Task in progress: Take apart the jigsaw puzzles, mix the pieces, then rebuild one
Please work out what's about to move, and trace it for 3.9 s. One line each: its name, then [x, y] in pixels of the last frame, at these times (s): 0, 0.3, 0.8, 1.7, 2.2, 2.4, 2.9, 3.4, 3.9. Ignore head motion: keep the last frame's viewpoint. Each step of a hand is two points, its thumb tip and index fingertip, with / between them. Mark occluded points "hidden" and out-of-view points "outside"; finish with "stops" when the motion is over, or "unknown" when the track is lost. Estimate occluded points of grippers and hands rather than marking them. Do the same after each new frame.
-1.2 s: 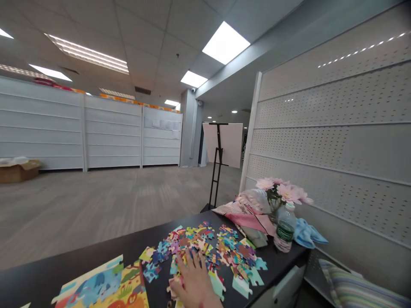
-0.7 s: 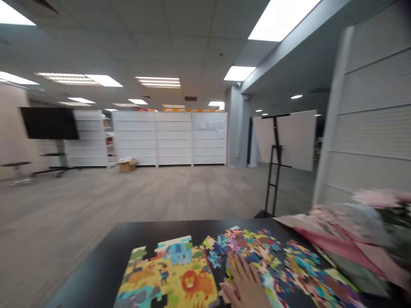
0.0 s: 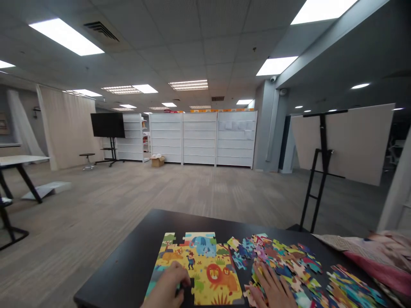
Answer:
yellow-green jigsaw piece: hidden hidden hidden hidden [301, 288] [299, 286] [275, 304] [259, 297] [175, 291]
left hand: [178, 285]/[185, 281] [178, 255]/[185, 247] [226, 271]/[226, 251] unknown
right hand: [249, 289]/[250, 266] [250, 286]/[251, 265] [254, 290]/[254, 268] [274, 303]/[267, 271] [307, 302]/[306, 295] [304, 300]/[307, 295] [291, 304]/[283, 304] [284, 299]/[276, 279] [283, 295]/[282, 277]

